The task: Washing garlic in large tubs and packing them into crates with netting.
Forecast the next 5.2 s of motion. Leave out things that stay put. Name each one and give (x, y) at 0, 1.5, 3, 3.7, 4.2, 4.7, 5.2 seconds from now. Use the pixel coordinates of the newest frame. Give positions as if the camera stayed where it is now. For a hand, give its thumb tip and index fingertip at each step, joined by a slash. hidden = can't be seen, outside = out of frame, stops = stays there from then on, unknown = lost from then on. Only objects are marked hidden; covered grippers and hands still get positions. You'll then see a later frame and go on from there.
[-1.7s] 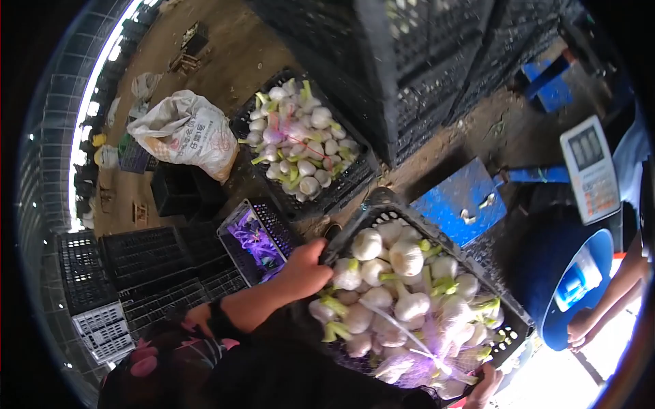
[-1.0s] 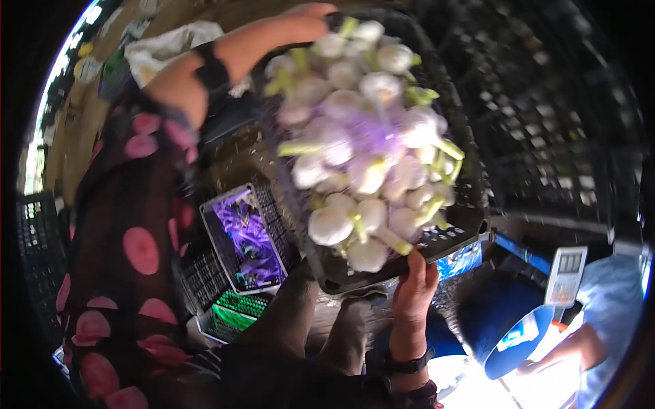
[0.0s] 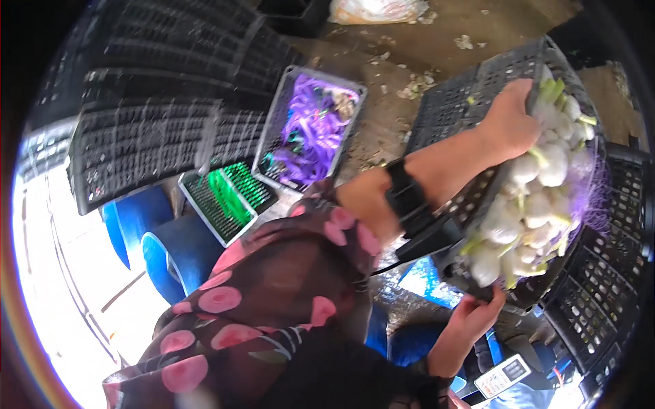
black crate full of netted garlic: (522, 184) (87, 345) hidden hidden hidden hidden hidden
black perforated plastic crate: hidden (103, 50) (442, 285) (412, 294) (412, 325) (432, 302) (446, 293)
left hand: (528, 126)/(535, 101) (98, 186)/(87, 171) (255, 192)/(261, 180) (388, 263)/(395, 258) (417, 293)/(423, 288) (402, 293)/(405, 287) (369, 273)/(369, 271)

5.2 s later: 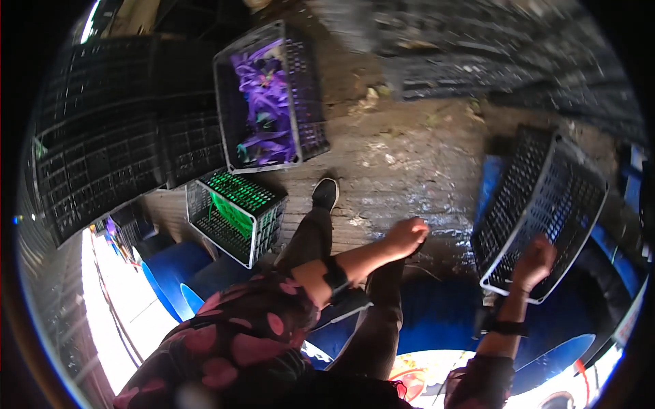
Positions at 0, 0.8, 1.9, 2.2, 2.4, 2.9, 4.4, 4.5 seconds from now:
purple mesh net bag: hidden (284, 143) (304, 237) (327, 213) (333, 243) (363, 262) (497, 241) (515, 257)
tangled bundle of purple nets: (264, 102) (264, 102) (259, 104) (271, 99) (282, 102) (256, 111) stops
left hand: (424, 232)/(424, 231) (277, 158)/(287, 164) (262, 101)/(267, 99) (270, 107)/(277, 110) (253, 97)/(259, 97) (295, 175)/(290, 190) (617, 285)/(595, 278) (615, 303)/(597, 288)
right hand: (538, 240)/(540, 236) (286, 165)/(286, 161) (348, 386)/(342, 377) (327, 331)/(330, 333) (366, 384)/(370, 384) (386, 407)/(386, 408) (450, 330)/(453, 328) (463, 329)/(466, 326)

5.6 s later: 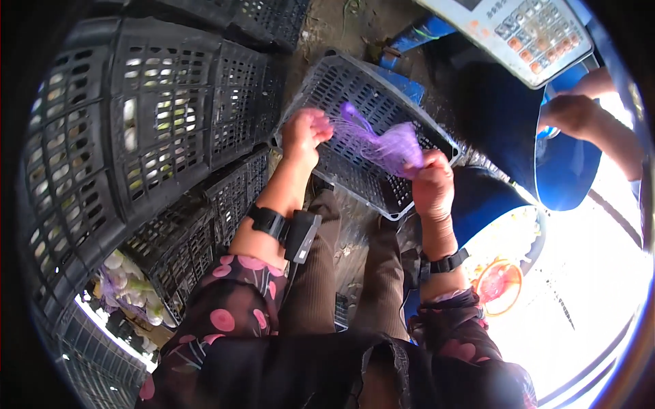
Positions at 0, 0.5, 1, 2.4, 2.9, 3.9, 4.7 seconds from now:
purple mesh net bag: (381, 141) (373, 152) (371, 149) (377, 158) (378, 165) (369, 170) (377, 131)
left hand: (321, 115)/(329, 113) (388, 124)/(384, 110) (367, 152)/(368, 156) (321, 125)/(325, 135) (345, 161)/(347, 157) (312, 116)/(319, 132) (301, 92)/(303, 60)
right hand: (422, 173)/(421, 170) (374, 160)/(373, 157) (371, 165)/(383, 141) (421, 177)/(417, 174) (429, 172)/(427, 169) (428, 184)/(419, 189) (454, 179)/(456, 163)

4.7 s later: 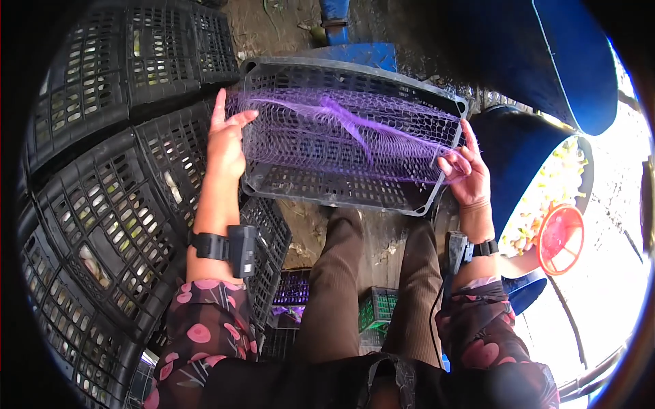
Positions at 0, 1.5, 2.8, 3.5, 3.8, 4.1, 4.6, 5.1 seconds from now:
black perforated plastic crate: (350, 135) (350, 135) (353, 123) (405, 118) stops
purple mesh net bag: (343, 131) (342, 119) (353, 123) (373, 126) stops
red plastic colander: (561, 239) (561, 239) (561, 239) (561, 239) (555, 238) (543, 235) (480, 324) (478, 271)
small batch of garlic bulbs: hidden hidden hidden hidden hidden hidden (481, 283) (482, 258)
left hand: (244, 128)/(230, 91) (234, 115)/(235, 117) (258, 197)/(262, 197) (264, 209)/(268, 206) (318, 231)/(317, 225) (448, 213)/(440, 193) (478, 203)/(469, 196) (478, 199)/(472, 192)
right hand: (468, 145)/(463, 120) (452, 141)/(449, 141) (471, 144)/(465, 142) (475, 210)/(469, 204) (545, 261)/(539, 259) (531, 264)/(530, 258) (467, 332)/(474, 339) (465, 278)/(464, 271)

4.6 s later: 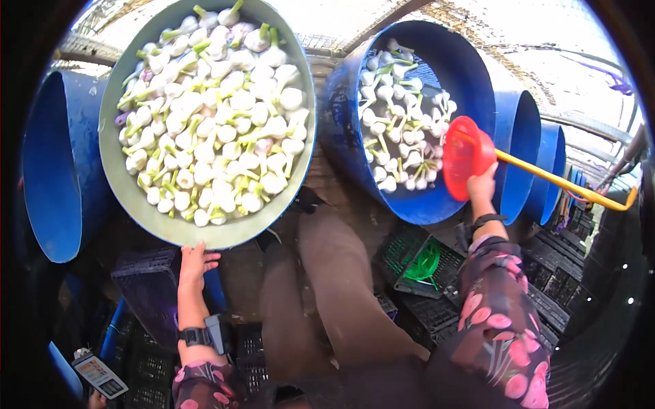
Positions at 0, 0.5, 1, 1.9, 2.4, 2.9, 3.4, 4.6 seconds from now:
red plastic colander: (468, 158) (371, 148) (390, 86) (426, 118) (147, 224) (138, 306) (165, 97) (271, 89)
small batch of garlic bulbs: (404, 133) (363, 127) (383, 80) (428, 114) (151, 219) (172, 322) (173, 307) (194, 293)
left hand: (201, 241)/(202, 243) (192, 251)/(194, 246) (186, 253)/(189, 247) (252, 267)/(252, 264) (205, 314)/(189, 314) (213, 308)/(203, 304) (206, 311)/(195, 307) (195, 314)/(198, 313)
right hand: (476, 177)/(498, 164) (383, 162)/(378, 158) (406, 111)/(404, 103) (456, 166)/(450, 144) (181, 241)/(169, 219) (139, 301)/(120, 314) (188, 128)/(190, 98) (294, 116)/(294, 115)

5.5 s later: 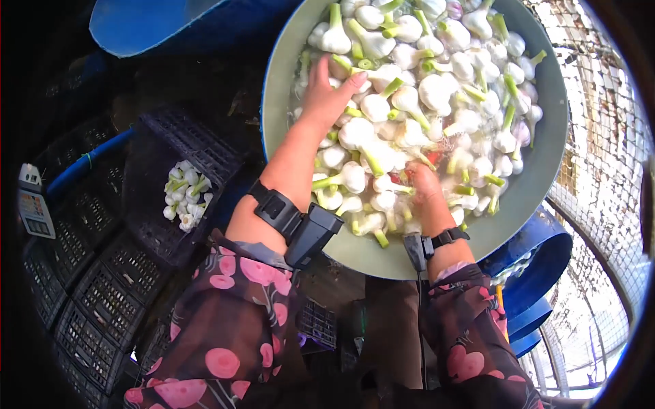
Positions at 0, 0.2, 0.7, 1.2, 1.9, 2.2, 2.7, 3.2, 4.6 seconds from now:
red plastic colander: (414, 138) (405, 147) (427, 164) (421, 194) (146, 177) (134, 187) (208, 76) (513, 107) (484, 175)
heap of garlic bulbs: (384, 128) (389, 137) (434, 160) (440, 181) (190, 177) (165, 204) (173, 194) stops
heap of garlic bulbs: hidden hidden hidden hidden hidden hidden hidden (411, 123) (468, 187)
left hand: (370, 81)/(328, 51) (379, 100)/(343, 76) (450, 146)/(433, 118) (418, 240)/(382, 179) (171, 215)/(169, 209) (190, 221)/(181, 214) (210, 191)/(196, 175) (330, 119)/(301, 106) (462, 179)/(425, 126)
right hand: (403, 163)/(400, 158) (404, 176)/(402, 164) (456, 215)/(460, 186) (458, 281)/(466, 240) (176, 192)/(137, 171) (146, 173)/(117, 169) (267, 122)/(277, 69) (534, 149)/(563, 127) (488, 248)/(495, 213)

